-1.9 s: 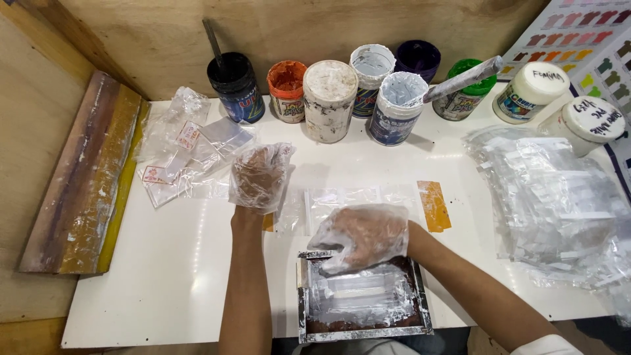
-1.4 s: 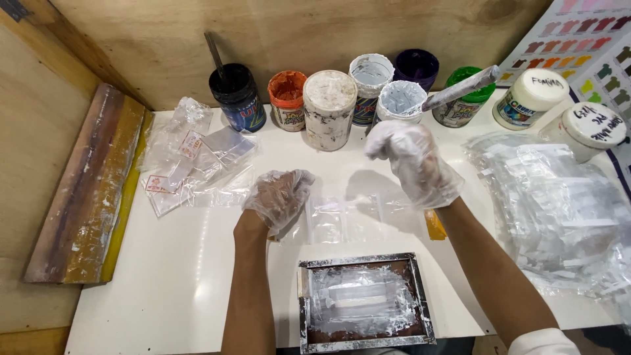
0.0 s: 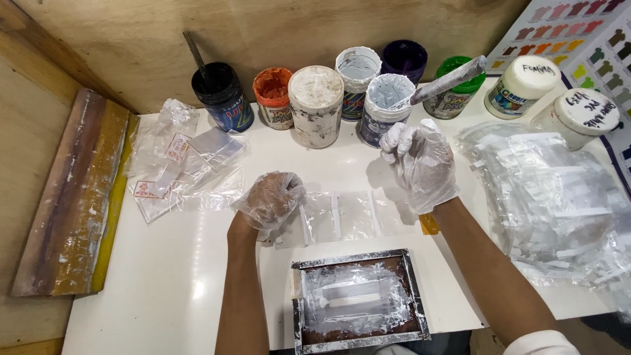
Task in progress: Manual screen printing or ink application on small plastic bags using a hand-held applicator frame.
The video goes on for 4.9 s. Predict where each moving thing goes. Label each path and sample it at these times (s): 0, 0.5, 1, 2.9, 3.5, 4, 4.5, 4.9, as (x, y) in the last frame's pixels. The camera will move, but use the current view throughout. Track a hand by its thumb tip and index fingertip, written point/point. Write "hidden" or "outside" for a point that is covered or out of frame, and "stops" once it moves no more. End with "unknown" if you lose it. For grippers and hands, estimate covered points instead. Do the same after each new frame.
clear plastic bag strip with white printed bars: (347, 215) (323, 203) (341, 174) (607, 176) (597, 175) (563, 187) hidden hidden
left hand: (312, 198)/(302, 201) (304, 168)/(300, 172) (298, 158)/(304, 158) (529, 216)/(550, 231) (552, 218)/(560, 217) (554, 219)/(520, 206) (526, 183)/(525, 174) (478, 189)/(470, 184)
right hand: (425, 120)/(407, 149) (344, 255)/(329, 265) (359, 186)/(311, 183) (542, 104)/(551, 95) (544, 94)/(546, 84) (549, 94)/(552, 87) outside/(619, 106) (573, 63)/(560, 120)

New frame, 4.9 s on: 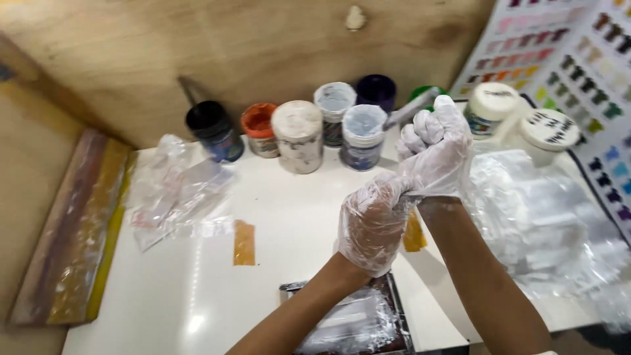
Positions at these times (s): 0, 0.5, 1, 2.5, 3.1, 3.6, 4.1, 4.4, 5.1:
plain clear plastic bag strip: (193, 217) (193, 217) (193, 217) (246, 230) (269, 225) (280, 218) (304, 210) (321, 214) (305, 213)
left hand: (404, 201)/(398, 198) (312, 241)/(322, 237) (212, 211)/(236, 224) (228, 215)/(229, 213) (225, 204)/(224, 201) (224, 205)/(223, 202) (214, 197)/(222, 193) (231, 198)/(259, 190) (246, 214)/(243, 185)
right hand: (441, 94)/(444, 138) (281, 180)/(260, 130) (265, 169)/(278, 193) (235, 245)/(222, 221) (284, 212)/(287, 206) (303, 194)/(306, 188) (310, 186)/(311, 182) (313, 188)/(316, 183) (337, 181)/(336, 174)

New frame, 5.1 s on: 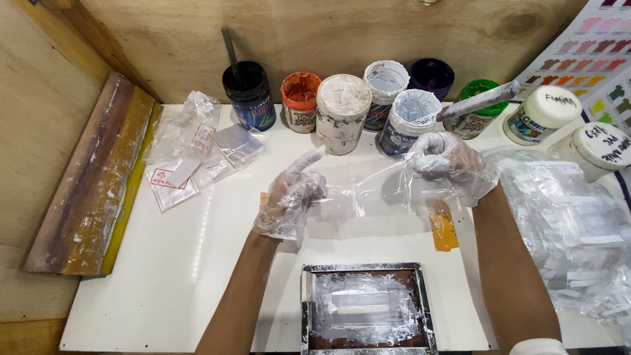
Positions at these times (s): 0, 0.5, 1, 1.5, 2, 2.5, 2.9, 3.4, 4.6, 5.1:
plain clear plastic bag strip: (367, 194) (362, 184) (365, 193) (354, 185) (313, 190) (335, 179) (345, 207) (352, 219) stops
left hand: (319, 182)/(319, 151) (310, 174)/(301, 149) (362, 210)/(366, 190) (311, 173)/(315, 189) (257, 161)/(270, 164) (292, 167)/(278, 159) (289, 210)/(289, 193) (285, 232)/(283, 212) (292, 212)/(272, 201) (291, 218)/(274, 200)
right hand: (413, 169)/(413, 161) (408, 168)/(408, 162) (361, 167)/(363, 167) (363, 141)/(344, 143) (339, 213)/(330, 201) (383, 193)/(378, 192) (398, 210)/(389, 206) (398, 216)/(400, 215) (420, 197)/(426, 171) (423, 205)/(426, 175)

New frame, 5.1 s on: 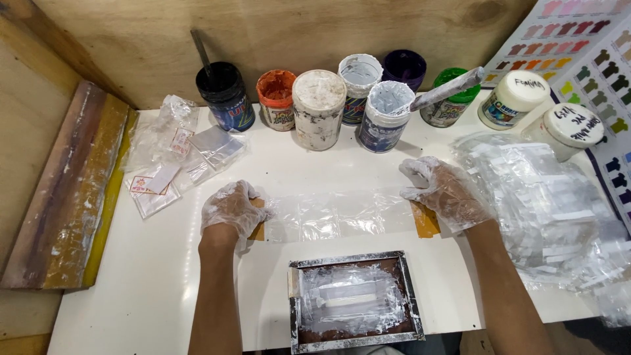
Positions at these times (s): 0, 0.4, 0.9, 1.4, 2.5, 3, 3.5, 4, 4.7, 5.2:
left hand: (273, 217)/(256, 200) (271, 219)/(255, 202) (272, 217)/(256, 201) (269, 217)/(254, 201) (344, 209)/(329, 180) (335, 235)/(343, 215) (351, 230)/(364, 219) (317, 179)/(318, 183) (245, 164)/(258, 183) (192, 157)/(207, 177)
right hand: (403, 194)/(405, 165) (399, 190)/(403, 164) (409, 184)/(408, 163) (397, 193)/(405, 170) (399, 118)/(357, 100) (402, 114)/(356, 84) (424, 122)/(363, 84) (408, 127)/(345, 94) (321, 247)/(322, 244) (333, 262)/(335, 259)

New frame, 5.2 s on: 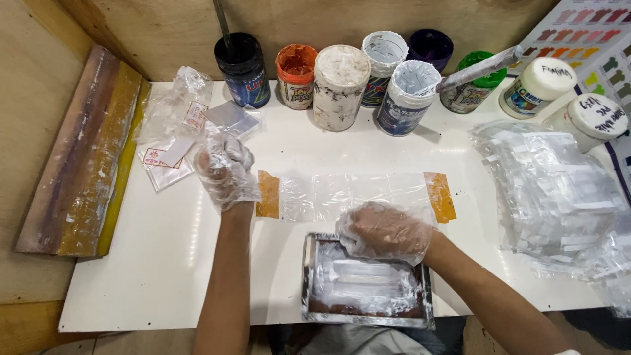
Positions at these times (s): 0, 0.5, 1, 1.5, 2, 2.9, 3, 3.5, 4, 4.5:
small black screen printing frame: (367, 279) (367, 201) (367, 188) (363, 187) (358, 188) (261, 166) (279, 180) (286, 199) (255, 185) (290, 200)
small squeegee: (310, 261) (310, 261) (310, 261) (310, 261) (377, 130) (382, 126) (379, 131) (341, 162) (352, 152) (336, 162)
left hand: (214, 128)/(229, 150) (308, 151)/(309, 136) (333, 156)/(320, 130) (323, 166)/(314, 140) (316, 162)/(301, 135) (245, 155)/(233, 141) (261, 164)/(249, 154) (260, 169)/(245, 161) (239, 168)/(224, 141) (263, 172)/(250, 149)
right hand: (351, 242)/(352, 240) (392, 176)/(387, 165) (416, 159)/(408, 168) (385, 167)/(396, 175) (373, 131)/(373, 116) (386, 128)/(385, 126) (385, 133)/(382, 133) (348, 160)/(341, 160) (360, 151)/(356, 156) (340, 159)/(335, 161)

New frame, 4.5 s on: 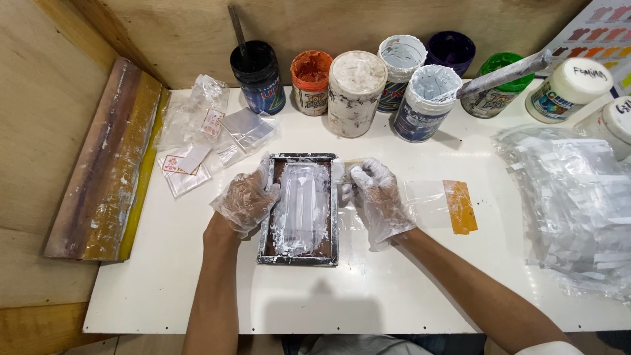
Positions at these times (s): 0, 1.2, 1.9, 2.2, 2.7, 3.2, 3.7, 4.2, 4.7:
small squeegee: (346, 171) (345, 173) (343, 174) (342, 175) (322, 175) (292, 177) (292, 181) (290, 236) (296, 192)
left hand: (273, 180)/(260, 157) (273, 191)/(260, 175) (281, 180)/(257, 174) (278, 177)/(255, 178) (284, 168)/(262, 176) (289, 178)/(268, 168) (278, 181)/(271, 173) (277, 171)/(266, 176) (280, 174)/(267, 184)
right hand: (350, 167)/(345, 170) (350, 171)/(344, 170) (347, 171)/(341, 171) (347, 171)/(341, 172) (330, 173)/(329, 174) (300, 183)/(300, 186) (297, 198)/(301, 198) (291, 238)/(298, 249) (303, 185)/(302, 196)

